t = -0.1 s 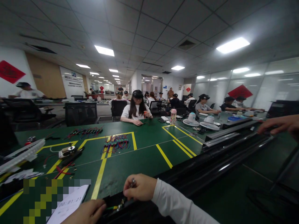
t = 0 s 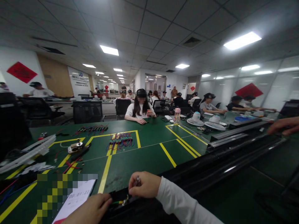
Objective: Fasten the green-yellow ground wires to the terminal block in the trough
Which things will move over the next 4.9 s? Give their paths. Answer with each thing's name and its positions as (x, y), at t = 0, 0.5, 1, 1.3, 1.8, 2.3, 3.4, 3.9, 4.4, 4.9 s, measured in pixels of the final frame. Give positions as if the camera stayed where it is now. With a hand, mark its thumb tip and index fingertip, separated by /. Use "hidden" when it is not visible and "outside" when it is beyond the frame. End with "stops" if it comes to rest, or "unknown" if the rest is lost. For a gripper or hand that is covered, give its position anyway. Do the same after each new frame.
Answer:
silver wrench: (137, 181) (138, 179) (135, 181) (134, 184) (132, 186) (130, 187) (131, 184) (130, 184) (130, 186) (133, 180)
green-yellow ground wire: (117, 202) (115, 204) (112, 205) stops
left hand: (112, 196)/(112, 205) (110, 199)/(108, 210) (109, 200)/(108, 211) (109, 200)/(106, 212) (109, 200)/(107, 210) (109, 200)/(107, 210) (108, 200)/(108, 209) (108, 201)/(112, 204) (108, 201)/(112, 203) (108, 200)/(113, 200)
right hand: (131, 195)/(131, 190) (132, 191)/(130, 188) (129, 191)/(129, 190) (127, 194)/(127, 192) (126, 197)/(126, 193) (125, 197)/(126, 194) (124, 194)/(125, 193) (123, 195)/(125, 194) (123, 197)/(125, 194) (124, 189)/(127, 190)

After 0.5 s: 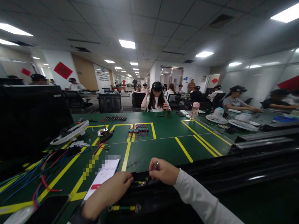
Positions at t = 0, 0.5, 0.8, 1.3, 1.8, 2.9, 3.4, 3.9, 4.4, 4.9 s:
silver wrench: (157, 166) (155, 167) (154, 170) (152, 170) (151, 171) (151, 169) (151, 169) (151, 171) (153, 166) (150, 170)
left hand: (134, 177)/(132, 186) (133, 178)/(132, 186) (133, 178)/(131, 187) (133, 178)/(131, 186) (133, 178)/(131, 185) (132, 178)/(132, 185) (133, 179)/(135, 182) stops
right hand: (152, 175)/(150, 172) (150, 175)/(149, 173) (148, 177)/(148, 175) (147, 178)/(147, 175) (146, 179)/(147, 176) (146, 176)/(147, 175) (145, 176)/(146, 176) (144, 178)/(147, 176) (145, 172)/(148, 173) (144, 176)/(146, 175)

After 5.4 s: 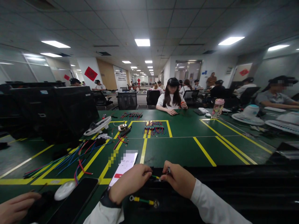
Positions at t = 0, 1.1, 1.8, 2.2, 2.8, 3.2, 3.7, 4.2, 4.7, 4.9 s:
left hand: (152, 172)/(155, 176) (156, 185)/(154, 173) (154, 176)/(155, 174) (146, 173)/(150, 175) (145, 174)/(148, 176) (146, 174)/(149, 174) stops

